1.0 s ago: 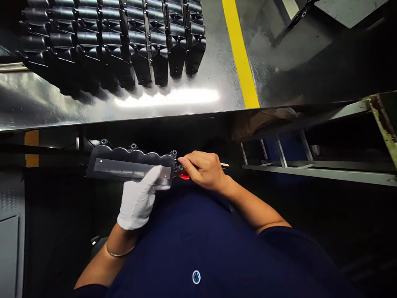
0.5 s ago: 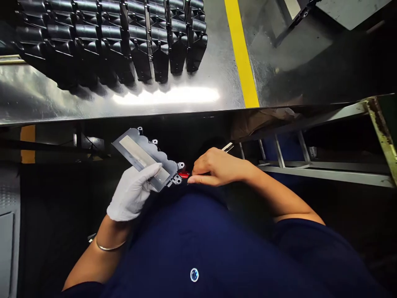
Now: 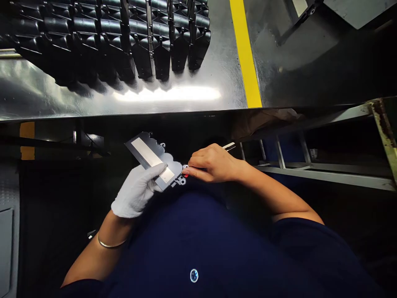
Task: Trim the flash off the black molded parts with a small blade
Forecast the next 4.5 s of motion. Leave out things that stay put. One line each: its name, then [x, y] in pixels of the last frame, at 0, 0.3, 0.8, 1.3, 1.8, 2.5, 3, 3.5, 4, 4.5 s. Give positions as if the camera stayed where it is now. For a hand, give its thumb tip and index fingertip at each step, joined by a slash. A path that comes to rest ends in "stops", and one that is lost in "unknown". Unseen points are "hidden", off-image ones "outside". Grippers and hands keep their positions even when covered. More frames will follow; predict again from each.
black molded part with scalloped edge: [155, 162] [154, 162] [157, 162] [171, 159] [170, 179] [167, 186] [167, 186] [170, 182] [171, 184] [168, 181]
small thin metal trimming blade: [210, 157] [209, 156] [206, 157] [202, 160] [202, 157] [197, 170] [197, 164] stops
left hand: [166, 162]/[168, 157] [166, 163]/[169, 158] [161, 163]/[166, 158] [162, 160]/[163, 160] [170, 163]/[172, 159] [166, 168]/[161, 172] [164, 168]/[158, 171] [162, 166]/[157, 170] [164, 165]/[158, 172] [163, 161]/[156, 168]
right hand: [183, 173]/[194, 171] [183, 173]/[196, 172] [185, 186]/[181, 166] [176, 174]/[176, 149] [185, 161]/[176, 153] [187, 174]/[174, 166] [187, 162]/[179, 161] [180, 165]/[179, 172] [182, 170]/[182, 178] [186, 169]/[186, 178]

